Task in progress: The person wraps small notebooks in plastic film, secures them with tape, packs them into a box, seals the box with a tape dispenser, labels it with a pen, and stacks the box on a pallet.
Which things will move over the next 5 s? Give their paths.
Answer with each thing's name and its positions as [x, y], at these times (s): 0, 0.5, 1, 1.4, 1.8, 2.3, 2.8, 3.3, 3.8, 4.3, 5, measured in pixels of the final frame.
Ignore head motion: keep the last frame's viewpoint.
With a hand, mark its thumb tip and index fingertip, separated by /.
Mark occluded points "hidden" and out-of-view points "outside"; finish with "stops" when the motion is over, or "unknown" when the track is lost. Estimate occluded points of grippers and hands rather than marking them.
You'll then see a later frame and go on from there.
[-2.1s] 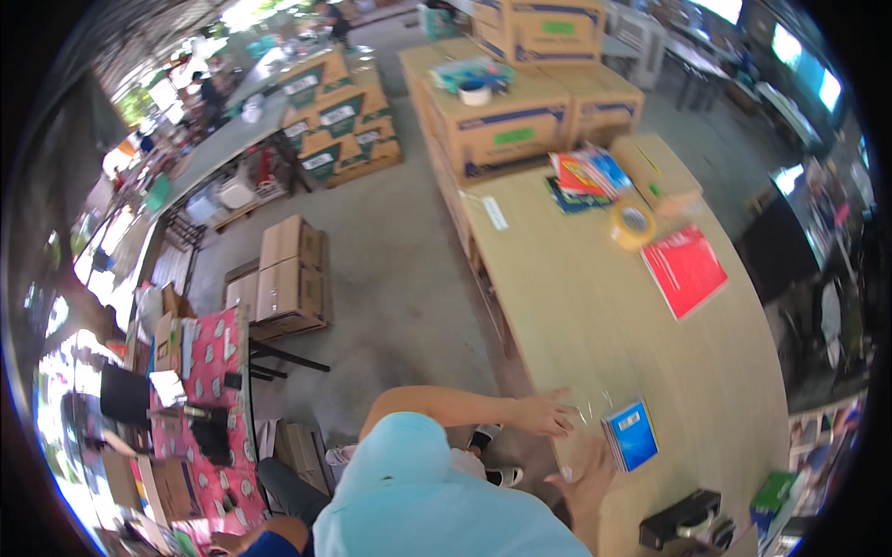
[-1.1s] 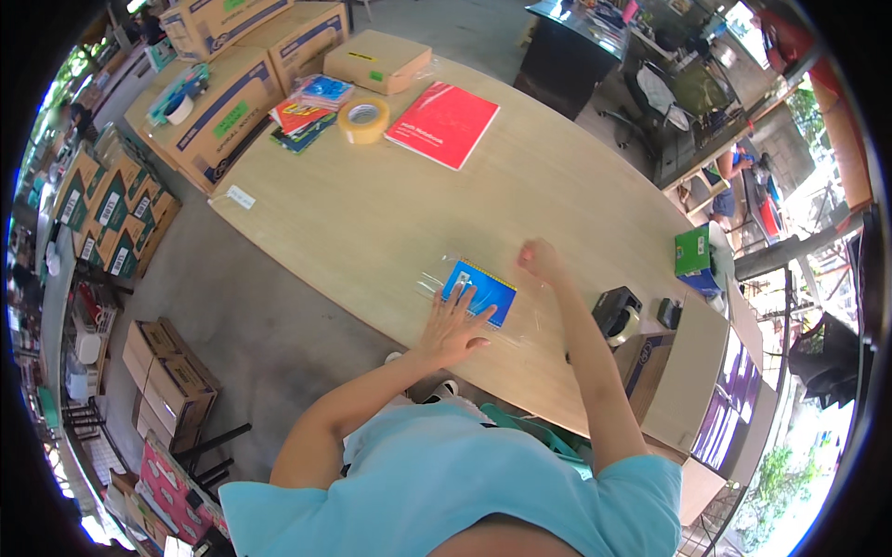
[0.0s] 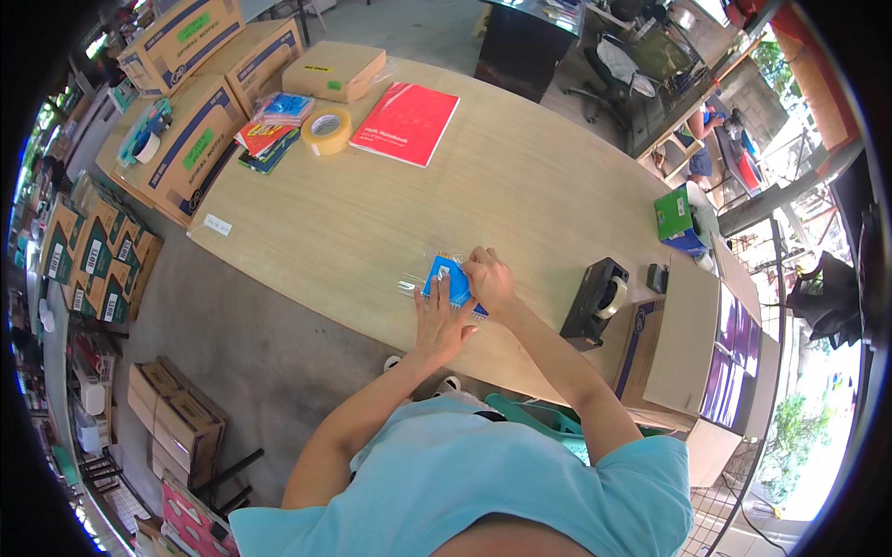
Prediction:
stack of small blue spiral notebooks: [457, 285] [456, 283] [460, 284] [464, 287] [463, 290] [466, 289] [465, 288] [463, 288] [457, 288] [485, 308] [487, 316]
clear plastic film sheet: [453, 284] [457, 284] [460, 286] [467, 288] [464, 290] [472, 291] [469, 290] [465, 288] [454, 288] [486, 306] [488, 317]
left hand: [472, 330]/[477, 292] [477, 326]/[470, 280] [477, 314]/[461, 273] [440, 260]/[436, 220] [444, 305]/[455, 279] [450, 310]/[456, 287] [446, 309]/[451, 286] [449, 309]/[455, 284] [462, 307]/[453, 295] [479, 349]/[461, 290] [452, 336]/[478, 312]
right hand: [470, 272]/[466, 270] [466, 284]/[462, 279] [456, 291]/[461, 285] [465, 315]/[465, 282] [466, 317]/[463, 284] [606, 332]/[606, 335] [568, 347]/[563, 348] [473, 301]/[513, 263] [460, 301]/[468, 253] [474, 336]/[495, 291] [523, 321]/[519, 316]

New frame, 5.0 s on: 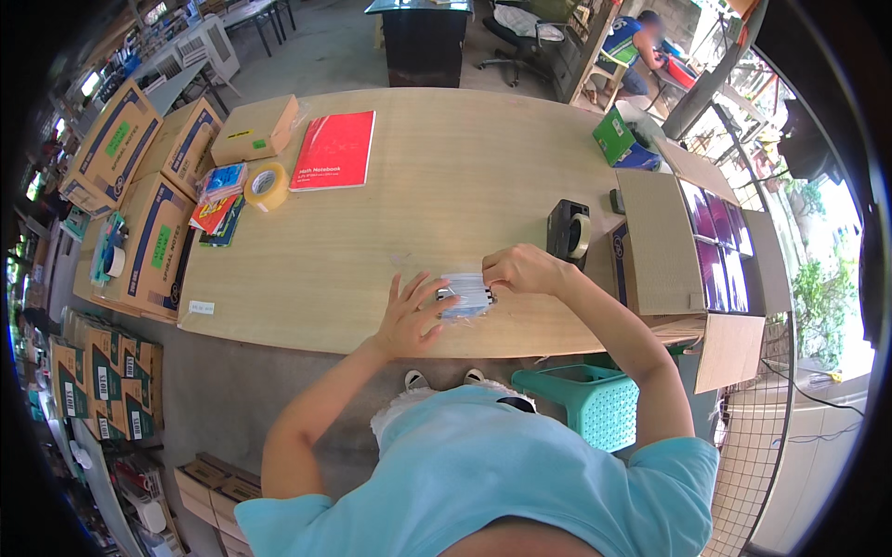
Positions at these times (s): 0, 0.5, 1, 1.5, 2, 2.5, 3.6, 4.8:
left hand: [438, 326]/[451, 294] [420, 317]/[469, 303] [481, 321]/[474, 293] [472, 308]/[457, 301] [459, 295]/[435, 262] [459, 296]/[459, 292] [462, 301]/[463, 299] [470, 320]/[456, 268]
right hand: [497, 287]/[491, 283] [465, 287]/[446, 282] [459, 296]/[471, 231] [462, 296]/[469, 231] [475, 297]/[485, 246] [499, 297]/[496, 285] [477, 304]/[482, 319] [465, 314]/[486, 274]

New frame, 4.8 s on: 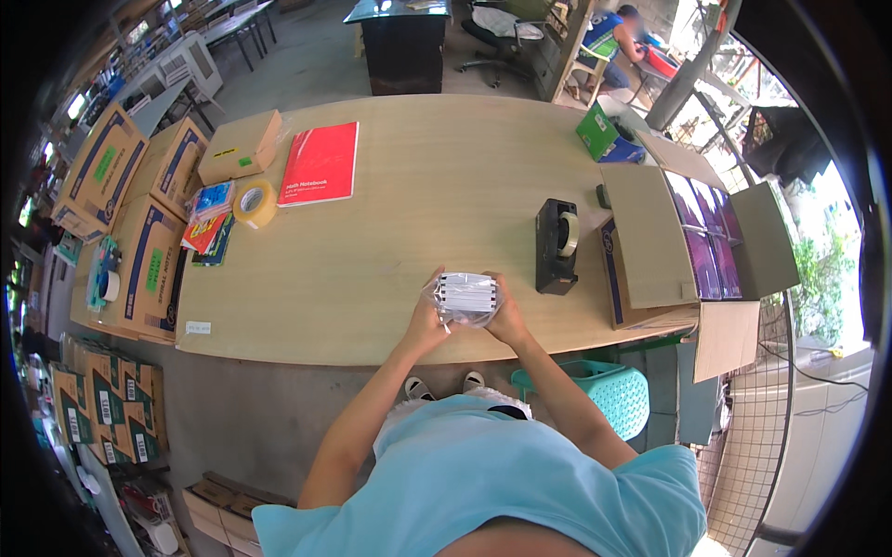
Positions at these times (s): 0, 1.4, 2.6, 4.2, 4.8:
left hand: [466, 325]/[450, 274] [467, 328]/[461, 299] [467, 325]/[463, 294] [461, 287]/[443, 262] [471, 301]/[461, 280]
right hand: [461, 319]/[480, 278] [502, 259]/[505, 246] [464, 290]/[466, 245] [475, 317]/[467, 263] [474, 301]/[474, 276]

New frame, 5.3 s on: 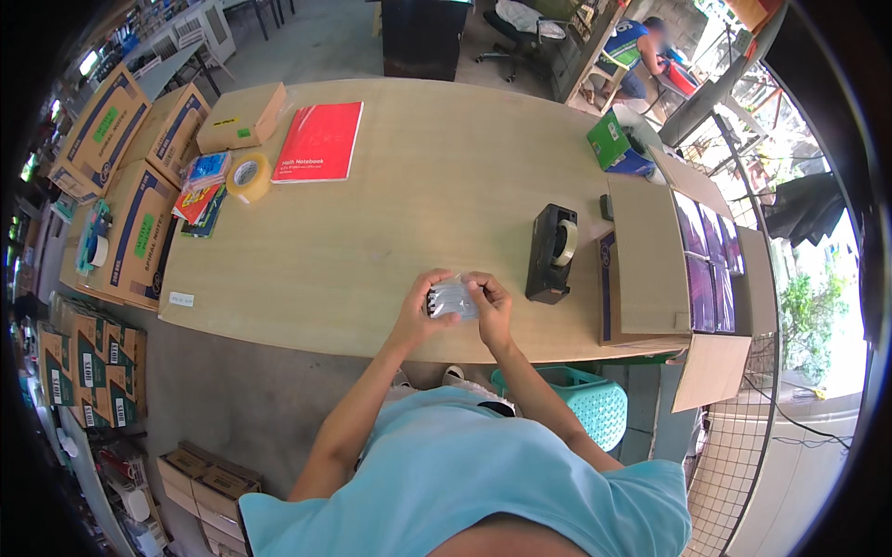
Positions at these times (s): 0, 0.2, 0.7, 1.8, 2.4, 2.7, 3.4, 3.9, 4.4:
left hand: [453, 300]/[447, 281] [454, 303]/[446, 278] [451, 299]/[451, 279] [432, 355]/[459, 322] [458, 310]/[447, 302] [454, 305]/[444, 305] [456, 301]/[439, 282] [451, 297]/[443, 271] [449, 303]/[449, 294]
right hand: [470, 286]/[469, 280] [466, 310]/[475, 267] [456, 305]/[480, 267] [455, 298]/[440, 291] [463, 271]/[490, 219] [499, 232]/[500, 207] [455, 277]/[453, 268] [454, 284]/[451, 269] [464, 315]/[460, 309]

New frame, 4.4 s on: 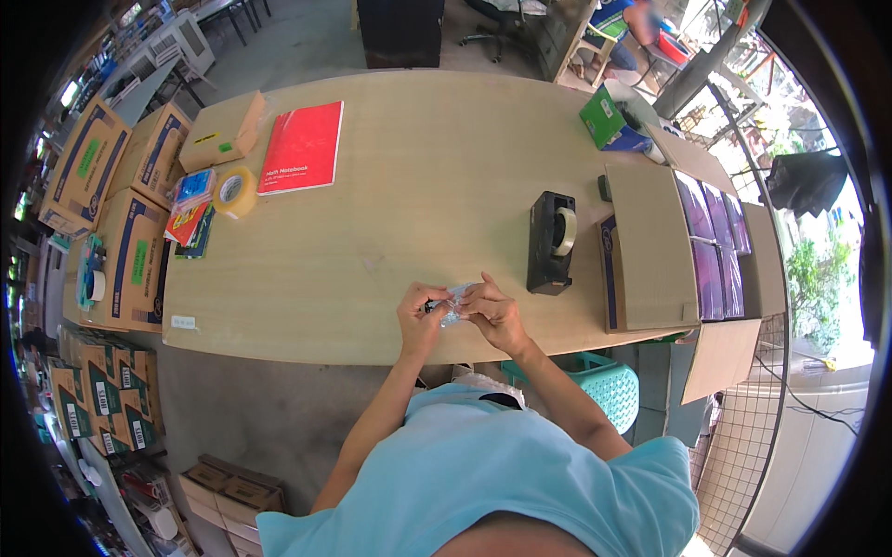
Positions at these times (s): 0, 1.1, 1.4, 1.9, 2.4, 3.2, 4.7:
left hand: [448, 306]/[447, 296] [451, 311]/[451, 314] [456, 313]/[458, 318] [452, 319]/[468, 263] [441, 331]/[420, 272] [458, 316]/[448, 283] [432, 339]/[450, 302]
right hand: [464, 317]/[459, 311] [515, 303]/[508, 311] [468, 323]/[474, 338] [448, 329]/[465, 333] [450, 329]/[463, 270] [467, 326]/[494, 283] [480, 291]/[477, 286]

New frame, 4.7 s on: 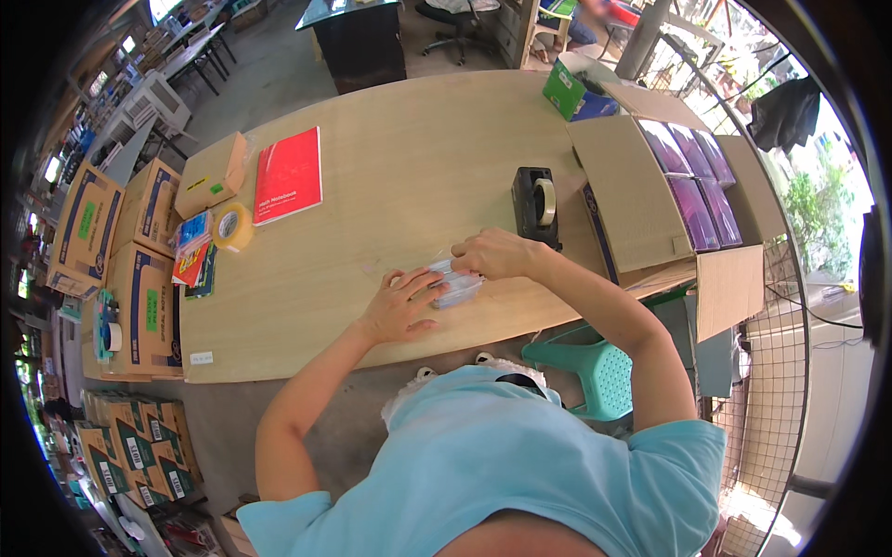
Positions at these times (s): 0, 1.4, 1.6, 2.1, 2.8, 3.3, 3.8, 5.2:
left hand: [435, 326]/[445, 286] [432, 327]/[466, 297] [434, 326]/[468, 298] [475, 308]/[476, 284] [467, 290]/[459, 289] [455, 282]/[442, 255] [459, 287]/[457, 266] [460, 289]/[459, 288]
right hand: [472, 271]/[468, 267] [462, 280]/[461, 274] [462, 283]/[463, 278] [462, 287]/[458, 214] [479, 292]/[490, 226] [472, 289]/[476, 235] [477, 272]/[462, 238] [551, 271]/[547, 271]

